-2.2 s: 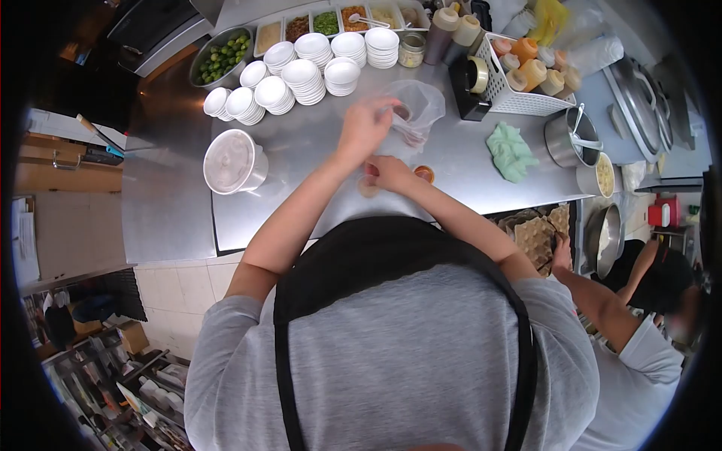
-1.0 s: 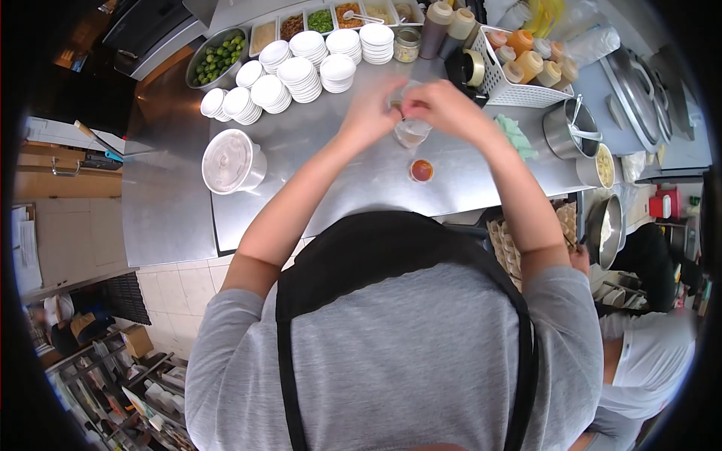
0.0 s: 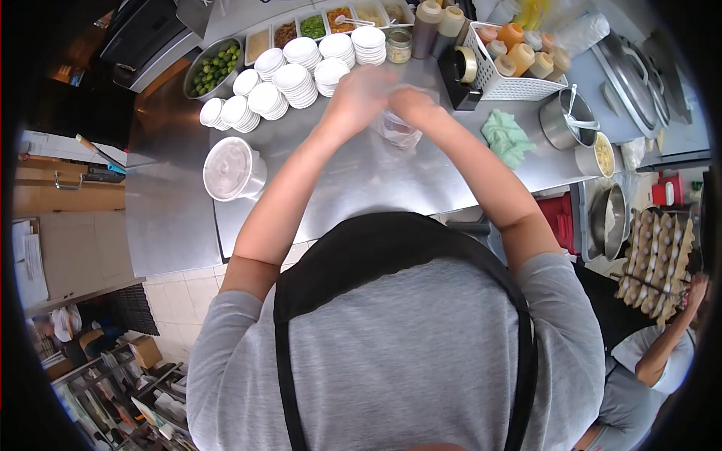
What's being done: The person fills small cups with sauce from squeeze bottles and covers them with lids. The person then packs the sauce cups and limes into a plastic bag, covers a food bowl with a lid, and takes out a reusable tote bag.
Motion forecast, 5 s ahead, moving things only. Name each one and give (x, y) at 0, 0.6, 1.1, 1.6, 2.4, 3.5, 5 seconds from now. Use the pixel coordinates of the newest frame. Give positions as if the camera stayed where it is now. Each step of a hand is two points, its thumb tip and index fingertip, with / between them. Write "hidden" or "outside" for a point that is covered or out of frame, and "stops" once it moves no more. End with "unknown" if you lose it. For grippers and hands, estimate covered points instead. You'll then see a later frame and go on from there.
clear plastic bag: (400, 124) (393, 104) (383, 129) (381, 129) (371, 124) (376, 124) (370, 122)
small cup of orange sauce: (414, 150) (402, 118) (383, 126) (379, 125) (373, 122) hidden hidden
left hand: (378, 98)/(391, 78) (355, 66)/(356, 63) (354, 136)/(354, 119) (356, 113)/(352, 94) unknown
right hand: (388, 106)/(388, 103) (420, 101)/(425, 93) (395, 119)/(395, 117) (374, 125)/(370, 122) (387, 116)/(381, 101) (386, 119)/(388, 112) (381, 115)/(390, 114)

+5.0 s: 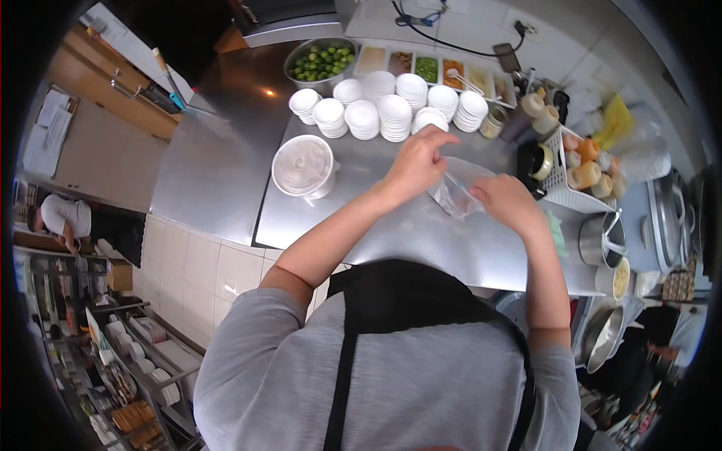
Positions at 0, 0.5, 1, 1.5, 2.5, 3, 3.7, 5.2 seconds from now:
clear plastic bag: (457, 189) (462, 182) (462, 182) (462, 182) (456, 189) (461, 189) (449, 211) (493, 182)
left hand: (449, 163)/(455, 143) (308, 50)/(302, 48) (309, 41)/(312, 30) (337, 50)/(337, 46) (455, 160)/(472, 148) (448, 155)/(466, 147) (463, 204)/(459, 194) (502, 166)/(495, 161)
right hand: (477, 193)/(481, 195) (572, 217)/(574, 207) (575, 220)/(578, 216) (566, 205)/(569, 200) (438, 170)/(438, 166) (462, 184)/(457, 178) (446, 197)/(451, 190) (484, 176)/(475, 179)

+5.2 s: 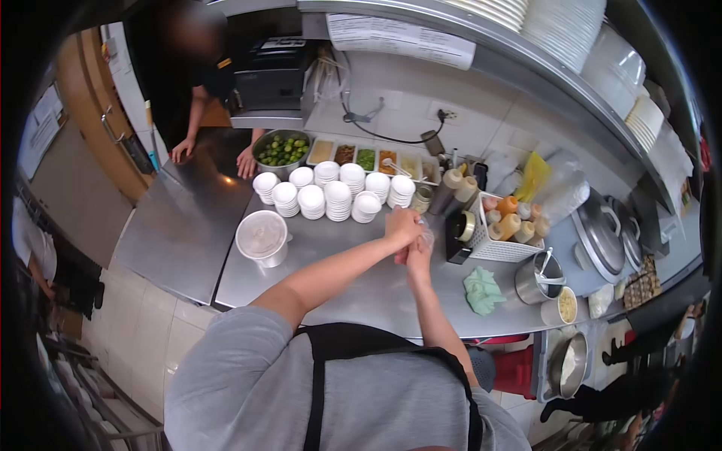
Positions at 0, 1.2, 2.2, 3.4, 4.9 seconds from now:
clear plastic bag: (417, 242) (405, 231) (399, 267) (381, 273) (330, 251)
small green limes: hidden (408, 223) (409, 270) (387, 278) (333, 250)
green cleaning cloth: (483, 290) (483, 290) (483, 290) (483, 290) (415, 280)
left hand: (423, 227)/(417, 225) (406, 241)/(407, 234) (401, 237)/(399, 233) (378, 265)/(376, 261) (321, 239)/(318, 237)
right hand: (409, 238)/(402, 241) (415, 233)/(407, 236) (407, 251)/(412, 244) (454, 249)/(456, 244) (405, 302)/(407, 285)

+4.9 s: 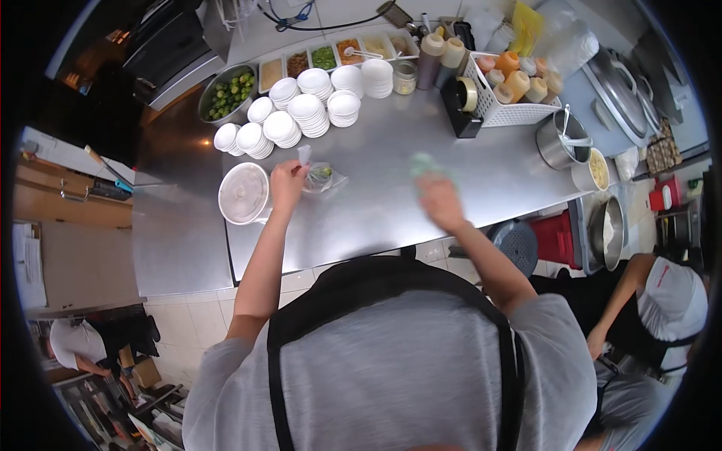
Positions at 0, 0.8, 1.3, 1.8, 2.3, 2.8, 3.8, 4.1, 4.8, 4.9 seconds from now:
green cleaning cloth: (429, 171) (525, 188) stops
white paper order ticket: hidden outside (304, 41) (318, 83) (367, 146) (365, 171) (302, 170) stops
left hand: (305, 167)/(301, 166) outside (283, 50)/(282, 33) (316, 81)/(291, 57) (358, 138)/(359, 129) (362, 168)/(368, 160) (290, 154)/(279, 142) (288, 163)/(278, 141) (286, 157)/(272, 138) (280, 139)/(266, 123)
right hand: (425, 200)/(422, 180) (496, 168)/(504, 157) (476, 118)/(478, 115) (484, 121)/(479, 118) (449, 138)/(445, 142) (370, 145)/(369, 133) (298, 148)/(302, 143) (298, 153)/(301, 150) (579, 167)/(578, 166) (590, 182)/(587, 182)

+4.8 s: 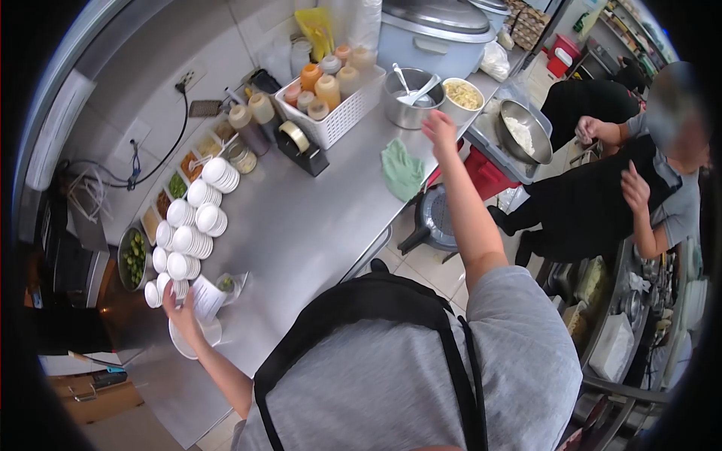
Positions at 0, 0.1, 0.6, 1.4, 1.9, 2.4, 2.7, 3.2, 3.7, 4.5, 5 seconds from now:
white paper bowl of food: (461, 98) (461, 98) (462, 99) (302, 227) (264, 267) (263, 266) (260, 267) (271, 246) stops
clear round plastic lid: hidden hidden hidden hidden hidden hidden hidden (256, 161) (265, 248) stops
left hand: (188, 292)/(171, 283) (173, 283)/(158, 278) (225, 197)/(216, 188) (252, 246)/(253, 240) (230, 277)/(235, 267) (233, 278)/(235, 269) (231, 279)/(234, 270) (237, 254)/(243, 245) (243, 253)/(240, 247) (248, 240)/(251, 238) (249, 231)/(253, 230)
right hand: (430, 113)/(431, 111) (458, 113)/(457, 114) (474, 111)/(473, 113) (331, 212)/(328, 216) outside unknown

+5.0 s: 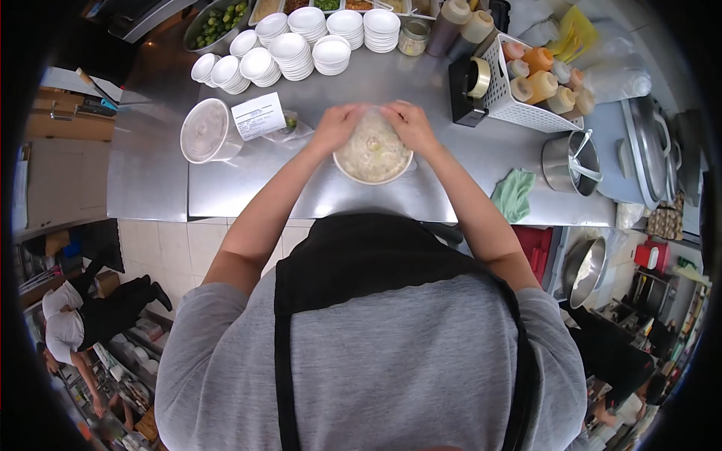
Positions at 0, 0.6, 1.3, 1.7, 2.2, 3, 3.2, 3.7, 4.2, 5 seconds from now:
green cleaning cloth: (513, 195) (513, 195) (513, 195) (513, 195) (513, 195) (513, 195) (509, 197) (415, 190) (488, 191) (244, 243)
white paper order ticket: (258, 116) (258, 116) (258, 116) (258, 116) (258, 116) (258, 116) (258, 116) (267, 120) (266, 126) (246, 139)
white paper bowl of food: (372, 147) (367, 138) (370, 132) stops
left hand: (364, 107)/(366, 108) (369, 100)/(367, 95) (477, 113)/(476, 120) (474, 106)/(468, 103) (352, 103)/(353, 103) (306, 147)/(303, 147) (246, 146)/(225, 140) (245, 132)/(232, 119) (250, 143)/(237, 134) (268, 342)/(267, 339)
right hand: (383, 109)/(382, 111) (397, 106)/(400, 99) (489, 193)/(483, 192) (464, 224)/(461, 226) (376, 176)/(383, 182) (470, 170)/(475, 166) (512, 203)/(515, 198) (429, 197)/(425, 190) (494, 203)/(483, 186) (230, 225)/(224, 225)

